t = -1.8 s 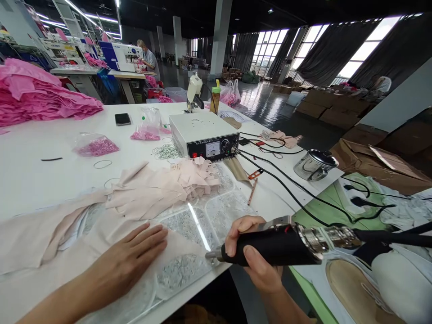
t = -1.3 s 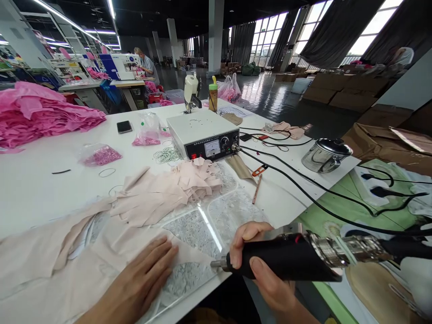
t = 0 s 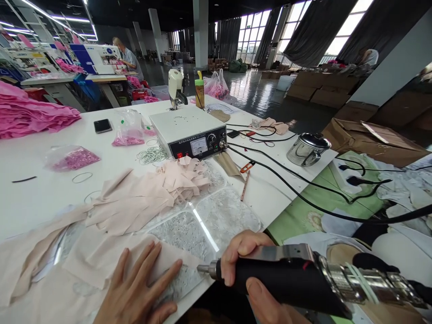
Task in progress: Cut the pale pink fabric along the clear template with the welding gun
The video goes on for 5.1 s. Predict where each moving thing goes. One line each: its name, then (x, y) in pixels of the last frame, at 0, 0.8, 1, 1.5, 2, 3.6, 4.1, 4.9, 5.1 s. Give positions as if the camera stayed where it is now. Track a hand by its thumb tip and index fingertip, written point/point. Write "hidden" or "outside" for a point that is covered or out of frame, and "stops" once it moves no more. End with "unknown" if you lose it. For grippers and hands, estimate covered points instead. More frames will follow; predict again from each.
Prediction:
black ultrasonic welding gun: (297, 282) (283, 290) (283, 295) (280, 294) (278, 292) (252, 268) (233, 267) (218, 258) (216, 257)
long pale pink fabric piece: (81, 279) (67, 289) (69, 287) (71, 287) (72, 285) (74, 294) (71, 300) (77, 295) (77, 295)
left hand: (170, 298)/(180, 263) (169, 291)/(176, 257) (173, 294)/(182, 262) (178, 303)/(187, 265) (178, 307)/(185, 265) (187, 305)/(192, 268) (186, 311)/(194, 267) (194, 311)/(195, 269) (192, 313)/(194, 269)
right hand: (250, 273)/(243, 253) (246, 290)/(244, 265) (248, 293)/(243, 269) (252, 290)/(244, 270) (248, 290)/(244, 266) (227, 269)/(221, 253) (216, 270)/(211, 255) (200, 259)/(197, 246) (197, 254)/(195, 246)

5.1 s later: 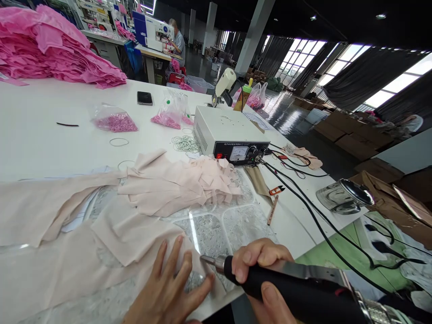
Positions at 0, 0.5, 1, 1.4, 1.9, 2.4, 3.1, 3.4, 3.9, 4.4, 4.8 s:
black ultrasonic welding gun: (304, 295) (292, 279) (286, 274) (280, 269) (274, 264) (284, 271) (288, 271) (289, 272) (284, 259) (272, 249) (294, 263)
left hand: (195, 319)/(213, 276) (202, 321)/(214, 276) (208, 318)/(211, 275) (197, 292)/(212, 272) (203, 297)/(213, 272) (198, 299)/(208, 276) (185, 271)/(191, 261) (184, 271)/(193, 254) (200, 298)/(195, 261) (201, 303)/(196, 261) (200, 299)/(195, 261)
right hand: (271, 280)/(264, 268) (260, 271)/(254, 257) unknown

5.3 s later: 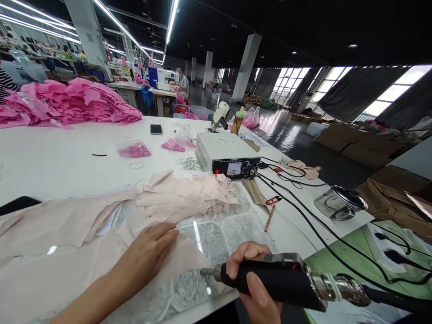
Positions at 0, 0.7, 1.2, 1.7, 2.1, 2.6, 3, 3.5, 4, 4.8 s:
black ultrasonic welding gun: (278, 280) (277, 272) (275, 267) (259, 249) (248, 236) (248, 235) (253, 240) (255, 237) (248, 233) (286, 266)
long pale pink fabric piece: (98, 265) (105, 261) (117, 254) (114, 258) (112, 262) (112, 262) (117, 257) (118, 253) (116, 257) (110, 261)
left hand: (168, 239)/(179, 236) (183, 256)/(192, 247) (189, 268)/(197, 251) (197, 276)/(200, 253) (200, 281)/(199, 253) (200, 282)/(199, 255) (197, 279)/(199, 254) (195, 277)/(200, 253) (198, 282)/(199, 254) (181, 260)/(194, 245)
right hand: (252, 272)/(246, 262) (253, 260)/(249, 251) (258, 263)/(252, 253) unknown

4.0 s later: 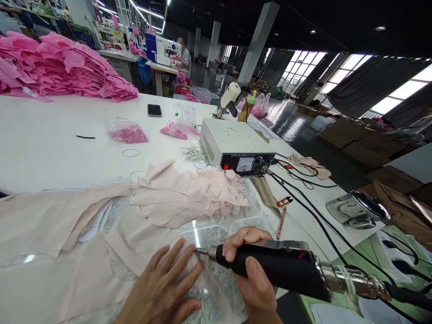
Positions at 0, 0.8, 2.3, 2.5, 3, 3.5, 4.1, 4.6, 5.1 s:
black ultrasonic welding gun: (282, 267) outside outside outside outside outside outside outside outside
long pale pink fabric piece: (101, 272) (91, 284) (55, 291) (90, 273) (108, 264) (116, 260) (122, 256) (125, 250) (124, 252)
left hand: (203, 301)/(204, 266) (183, 277)/(199, 256) (200, 269)/(211, 245) (174, 261)/(187, 250) (209, 279)/(223, 285) (209, 278)/(221, 278) (216, 297)/(226, 303) (214, 291)/(226, 300) (212, 290)/(225, 307)
right hand: (252, 257)/(248, 244) (314, 314)/(297, 292) outside outside outside outside outside outside outside

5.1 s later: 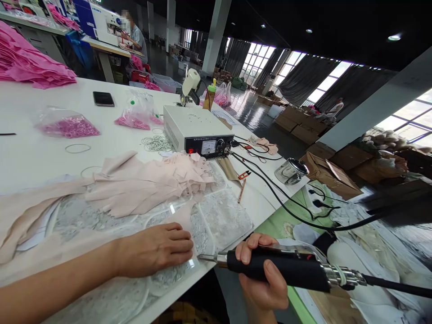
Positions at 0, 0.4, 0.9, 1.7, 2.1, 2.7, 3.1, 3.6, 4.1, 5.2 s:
black ultrasonic welding gun: (288, 268) (290, 270) (291, 271) (289, 274) (290, 273) (284, 268) (283, 270) (294, 277) (290, 271) (291, 271)
long pale pink fabric piece: (82, 245) (84, 243) (83, 246) (81, 246) (80, 248) (81, 248) (79, 249) (83, 246) (116, 235) (128, 231)
left hand: (183, 254)/(195, 262) (183, 255)/(196, 264) (183, 255)/(195, 265) (184, 256)/(196, 266) (183, 256)/(194, 266) (183, 257)/(194, 267) (184, 257)/(195, 267) (184, 256)/(197, 264) (167, 247)/(194, 255) (166, 245)/(195, 254)
right hand: (269, 260)/(263, 247) (273, 262)/(265, 247) (272, 263)/(265, 248) (266, 264)/(260, 253) (264, 264)/(259, 252) (260, 261)/(255, 251) (260, 262)/(254, 252) (264, 267)/(257, 253) (255, 262)/(252, 247) (256, 261)/(254, 245)

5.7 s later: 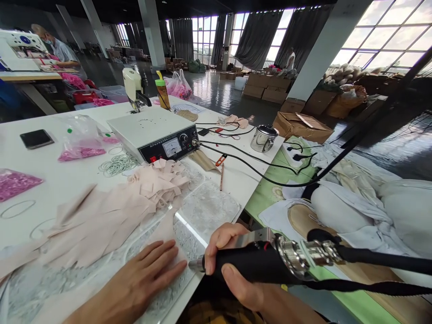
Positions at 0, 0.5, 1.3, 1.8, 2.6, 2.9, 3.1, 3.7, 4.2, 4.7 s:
black ultrasonic welding gun: (257, 262) (252, 253) (248, 251) (237, 245) (252, 251) (249, 249) (247, 249) (246, 241) (233, 234) (230, 231)
long pale pink fabric piece: (88, 290) (75, 296) outside outside (69, 310) (82, 299) (87, 295) (71, 302) stops
left hand: (152, 273)/(186, 265) (150, 278)/(187, 270) (165, 278)/(185, 272) (165, 278)/(183, 273) (154, 283)/(188, 276) (150, 279)/(186, 274) (151, 278)/(185, 273) (152, 280)/(183, 274) stops
right hand: (223, 269)/(222, 247) (221, 259)/(220, 241) (217, 253)/(214, 241) (211, 245)/(209, 235) (220, 254)/(219, 239) (212, 257)/(215, 238) (214, 255)/(216, 239) (214, 246)/(215, 231) (204, 240)/(206, 226) (204, 237)/(205, 225)

